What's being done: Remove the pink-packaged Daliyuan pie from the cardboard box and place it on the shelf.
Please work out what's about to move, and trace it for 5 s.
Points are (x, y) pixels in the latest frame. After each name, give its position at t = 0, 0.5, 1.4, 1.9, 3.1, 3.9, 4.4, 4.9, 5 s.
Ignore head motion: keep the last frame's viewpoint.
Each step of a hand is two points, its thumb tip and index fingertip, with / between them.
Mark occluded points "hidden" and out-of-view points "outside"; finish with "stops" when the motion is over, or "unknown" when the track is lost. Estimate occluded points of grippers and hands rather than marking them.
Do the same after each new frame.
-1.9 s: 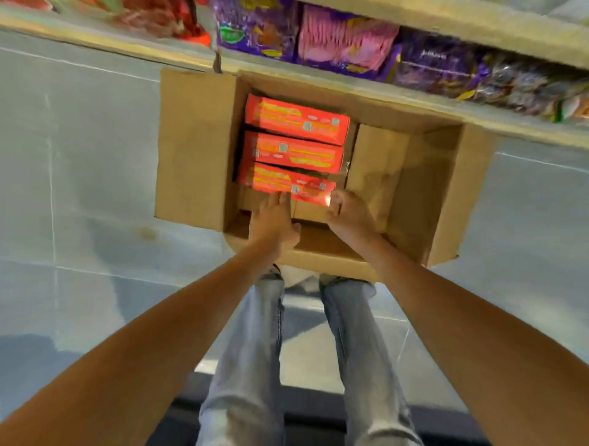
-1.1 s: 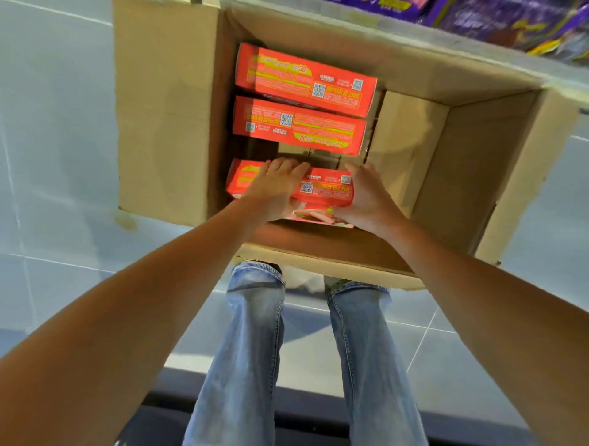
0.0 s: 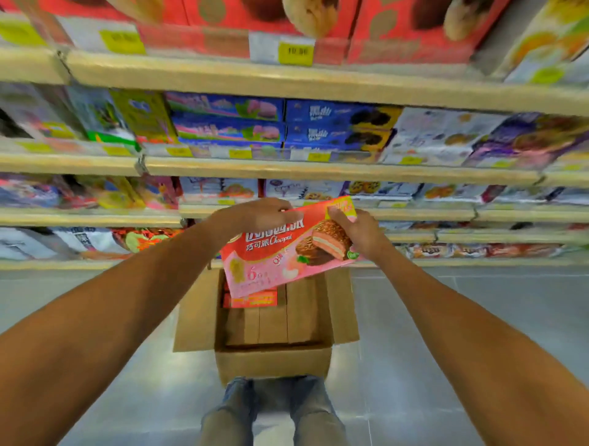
pink Daliyuan pie box: (289, 246) (379, 25) outside outside hidden hidden hidden hidden hidden
left hand: (305, 211)/(296, 216) outside unknown
right hand: (329, 207)/(336, 231) outside unknown

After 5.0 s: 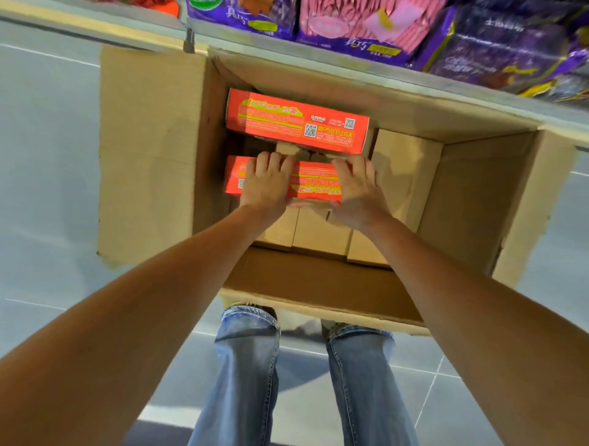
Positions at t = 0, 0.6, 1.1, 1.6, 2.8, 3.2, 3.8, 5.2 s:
pink Daliyuan pie box: (294, 181) (368, 255) hidden hidden hidden hidden hidden hidden
left hand: (291, 194)/(290, 154) (390, 254)/(381, 140) unknown
right hand: (324, 202)/(333, 157) (432, 262)/(455, 161) unknown

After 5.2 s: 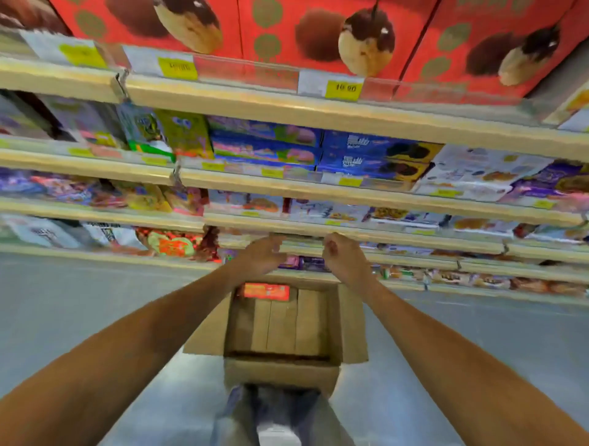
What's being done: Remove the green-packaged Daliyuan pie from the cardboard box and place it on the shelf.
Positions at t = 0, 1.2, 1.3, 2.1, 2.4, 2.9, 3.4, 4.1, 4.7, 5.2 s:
green Daliyuan pie box: (264, 292) (263, 291) (263, 291) (275, 304) (287, 295) (339, 234) (490, 14) outside outside outside
left hand: (292, 266)/(293, 254) (262, 299)/(262, 280) (260, 299)/(261, 281) (275, 304)/(279, 284) (290, 292)/(290, 271) (348, 211)/(344, 193) outside unknown
right hand: (327, 250)/(325, 254) (273, 301)/(277, 283) (274, 302)/(278, 284) (294, 312)/(296, 289) (309, 298)/(313, 269) (362, 220)/(374, 181) outside unknown

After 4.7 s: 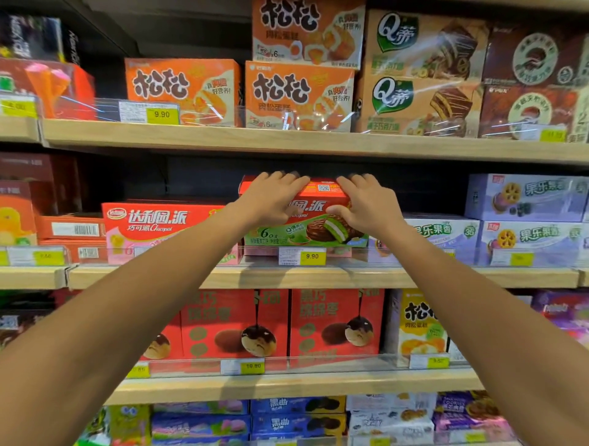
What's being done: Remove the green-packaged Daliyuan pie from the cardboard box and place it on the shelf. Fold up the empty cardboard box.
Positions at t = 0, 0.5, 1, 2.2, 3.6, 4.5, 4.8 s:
green Daliyuan pie box: (306, 212) (301, 233) (299, 234) hidden hidden hidden hidden
left hand: (302, 209)/(309, 172) (293, 228)/(295, 198) (288, 228)/(288, 204) outside outside outside outside
right hand: (326, 206)/(340, 176) (324, 220)/(334, 199) (335, 225)/(337, 214) outside outside outside unknown

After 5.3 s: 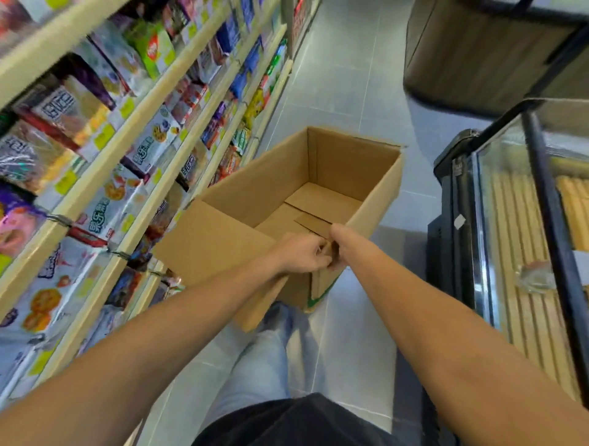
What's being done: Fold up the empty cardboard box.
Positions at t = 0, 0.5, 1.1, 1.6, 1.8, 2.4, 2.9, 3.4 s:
open brown cardboard box: (294, 221) (323, 126) (393, 57) (446, 43) (469, 44) (519, 93) (509, 148) (495, 178)
left hand: (332, 257)/(314, 261) (321, 149)/(331, 136) (415, 70)/(412, 69) (457, 51)/(457, 52) (471, 53)/(472, 54) (506, 92)/(510, 97) (492, 146)/(493, 151) (467, 173)/(466, 179)
right hand: (330, 239)/(325, 244) (373, 144)/(371, 149) (439, 75)/(437, 81) (478, 64)/(476, 69) (491, 71)/(491, 68) (514, 112)/(512, 120) (500, 161)/(500, 168) (473, 190)/(473, 200)

